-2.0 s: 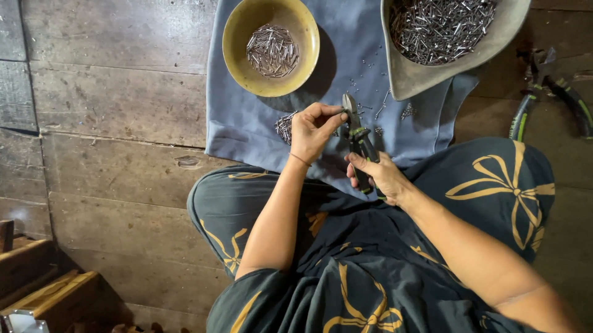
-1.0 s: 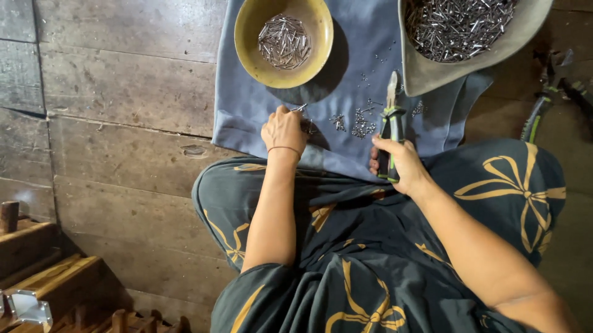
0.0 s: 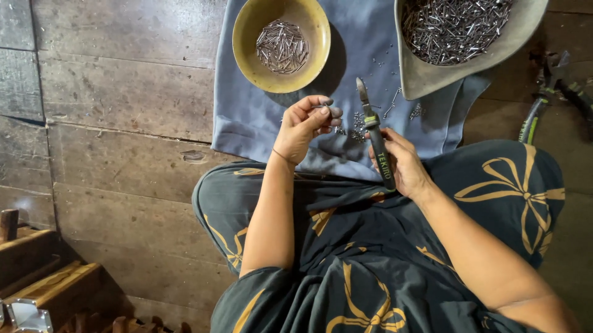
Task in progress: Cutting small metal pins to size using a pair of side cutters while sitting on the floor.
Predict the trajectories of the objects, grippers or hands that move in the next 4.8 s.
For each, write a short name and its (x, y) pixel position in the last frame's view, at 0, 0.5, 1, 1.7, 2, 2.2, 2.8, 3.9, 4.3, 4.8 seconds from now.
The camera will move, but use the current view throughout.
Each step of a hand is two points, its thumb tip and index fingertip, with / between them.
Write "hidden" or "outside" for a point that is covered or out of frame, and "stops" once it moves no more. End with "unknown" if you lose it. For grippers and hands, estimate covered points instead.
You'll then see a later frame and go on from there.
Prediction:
black and green side cutters: (374, 133) (380, 129) (376, 131) (369, 137) (359, 143) (361, 141) (366, 140) (379, 131) (367, 138) (365, 141)
small metal pin: hidden hidden hidden (322, 109) (328, 109) (335, 113) (337, 106) hidden hidden hidden
left hand: (328, 109)/(331, 102) (345, 116)/(347, 101) (299, 131)/(298, 130) (321, 115)/(322, 106) (330, 113)/(330, 106) (335, 116)/(335, 111) (337, 109)/(336, 106) (294, 126)/(293, 120) (287, 124)/(289, 117) (324, 109)/(318, 101)
right hand: (379, 143)/(367, 136) (385, 136)/(373, 131) (383, 137)/(375, 132) (378, 141)/(371, 135) (365, 153)/(365, 139) (375, 135)/(364, 139) (376, 132)/(362, 157) (387, 138)/(373, 132) (376, 147)/(369, 139) (374, 152)/(363, 141)

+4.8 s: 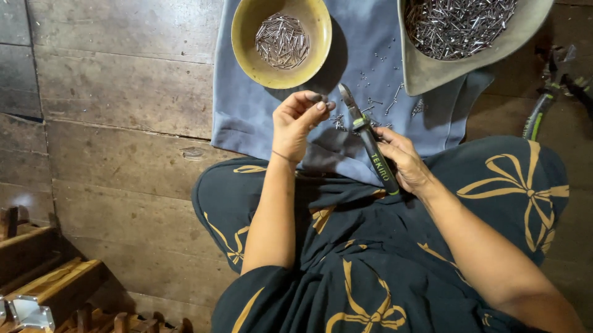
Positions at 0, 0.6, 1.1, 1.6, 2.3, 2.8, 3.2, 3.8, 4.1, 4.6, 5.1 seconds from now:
black and green side cutters: (367, 137) (367, 136) (368, 137) (367, 136) (365, 139) (366, 146) (365, 150) (364, 145) (383, 126) (375, 130) (377, 128)
small metal pin: (326, 102) (343, 100) (345, 99) (346, 98) (351, 103) (355, 107) (353, 110) hidden hidden hidden hidden
left hand: (324, 104)/(319, 97) (346, 104)/(338, 99) (349, 104)/(343, 96) (345, 102)/(342, 98) (350, 105)/(346, 101) (354, 107)/(351, 108) (353, 110)/(351, 112) (340, 99)/(341, 99) (289, 104)/(286, 103) (299, 129)/(297, 116) (302, 128)/(302, 116)
right hand: (376, 149)/(365, 137) (384, 131)/(364, 141) (375, 139)/(361, 151) (371, 142)/(358, 152) (376, 137)/(353, 150) (353, 155)/(355, 168) (351, 167)/(352, 171) (353, 165)/(347, 166) (368, 145)/(368, 143) (362, 151)/(364, 146) (363, 149)/(365, 145)

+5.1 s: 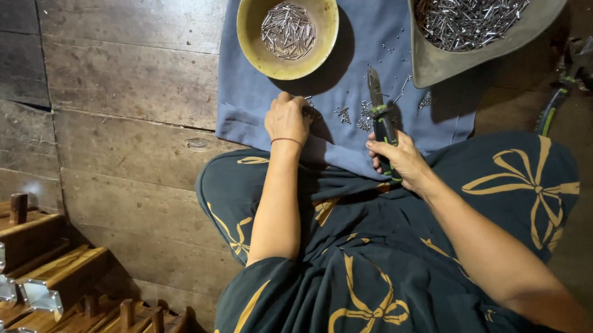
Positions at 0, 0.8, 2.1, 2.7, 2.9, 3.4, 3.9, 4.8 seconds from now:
black and green side cutters: (382, 122) (382, 121) (386, 118) (379, 125) (369, 133) (367, 137) (373, 129) (370, 139)
small metal pin: hidden hidden hidden (324, 92) (330, 92) (337, 99) (350, 94) (357, 101)
left hand: (307, 121)/(307, 109) (306, 124)/(305, 114) (316, 124)/(316, 117) (323, 95)/(325, 90) (329, 97)/(325, 84) (343, 104)/(336, 82) (352, 98)/(347, 91) (356, 101)/(356, 102)
right hand: (367, 143)/(370, 139) (368, 143)/(370, 139) (371, 136)/(376, 135) (385, 135)/(376, 132) (377, 144)/(376, 127) (380, 128)/(369, 132) (386, 122)/(361, 143) (356, 155)/(356, 160)

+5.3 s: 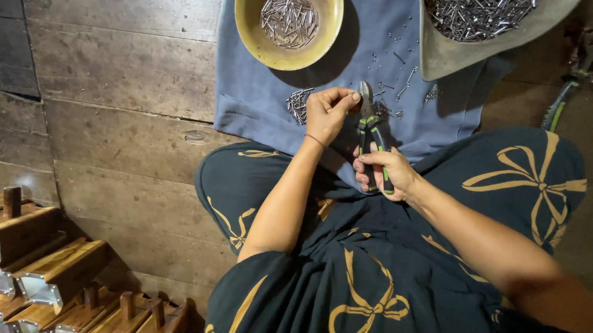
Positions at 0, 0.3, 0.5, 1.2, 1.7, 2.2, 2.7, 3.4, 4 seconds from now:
black and green side cutters: (371, 134) (372, 129) (382, 120) (384, 115) (405, 122) (422, 190) (417, 198) (431, 189) (423, 186)
left hand: (359, 96)/(360, 98) (336, 76)/(341, 76) (291, 64)/(290, 64) (304, 89)/(300, 83) (331, 126)/(336, 119) (330, 162)/(330, 158) (334, 170)/(337, 162) (331, 155)/(328, 138) (330, 156)/(329, 141)
right hand: (358, 157)/(357, 156) (360, 152)/(359, 152) (368, 142)/(369, 136) (374, 129)/(373, 131) (404, 131)/(380, 142) (442, 188)/(395, 197) (425, 192)/(387, 199) (449, 186)/(410, 192) (437, 182)/(399, 190)

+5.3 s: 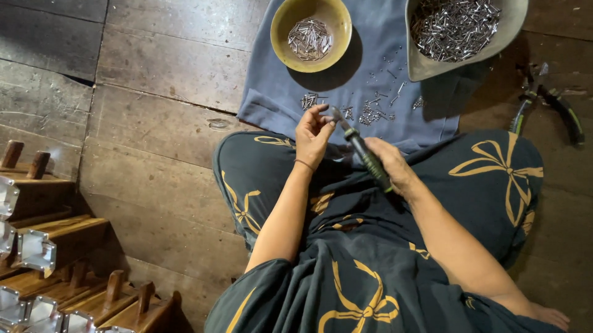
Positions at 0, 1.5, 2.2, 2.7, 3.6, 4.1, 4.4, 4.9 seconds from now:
black and green side cutters: (359, 147) (366, 136) (357, 142) (356, 141) (368, 134) (365, 134) (364, 134) (359, 146)
small metal pin: (331, 119) (356, 103) (354, 106) (351, 105) (354, 95) (354, 100) (356, 100) (352, 112)
left hand: (334, 123)/(326, 105) (354, 104)/(353, 103) (353, 107)/(353, 107) (349, 105)/(350, 105) (350, 96)/(351, 93) (352, 101)/(351, 100) (354, 99)/(352, 98) (351, 113)/(350, 112)
right hand: (365, 139)/(359, 139) (385, 125)/(367, 148) (353, 140)/(347, 160) (343, 149)/(344, 157) (372, 130)/(360, 139) (372, 122)/(359, 146) (348, 136)/(352, 152) (343, 157)/(345, 165)

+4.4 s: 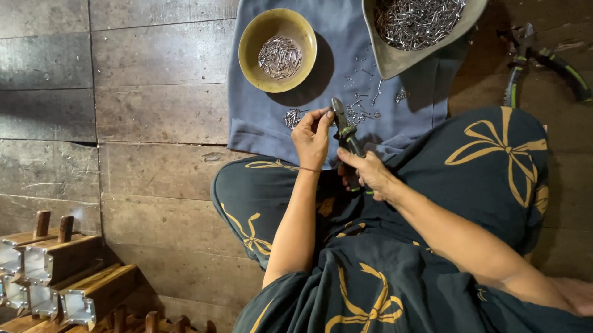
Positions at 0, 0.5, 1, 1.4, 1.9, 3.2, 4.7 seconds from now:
black and green side cutters: (349, 142) (350, 152) (360, 141) (366, 130) (479, 108) (470, 71) (470, 71)
worn black and green side cutters: (532, 61) (532, 61) (532, 61) (532, 61) (532, 61) (533, 65) (360, 146)
left hand: (330, 112)/(328, 110) (334, 121)/(334, 121) (286, 84)/(284, 78) (302, 128)/(299, 119) (301, 125)/(295, 121) (316, 126)/(317, 120) (332, 128)/(320, 110)
right hand: (331, 150)/(341, 163) (336, 167)/(340, 174) (345, 151)/(349, 160) (357, 150)/(371, 149) (466, 135)/(503, 120) (526, 81)/(525, 80) (364, 145)/(356, 145)

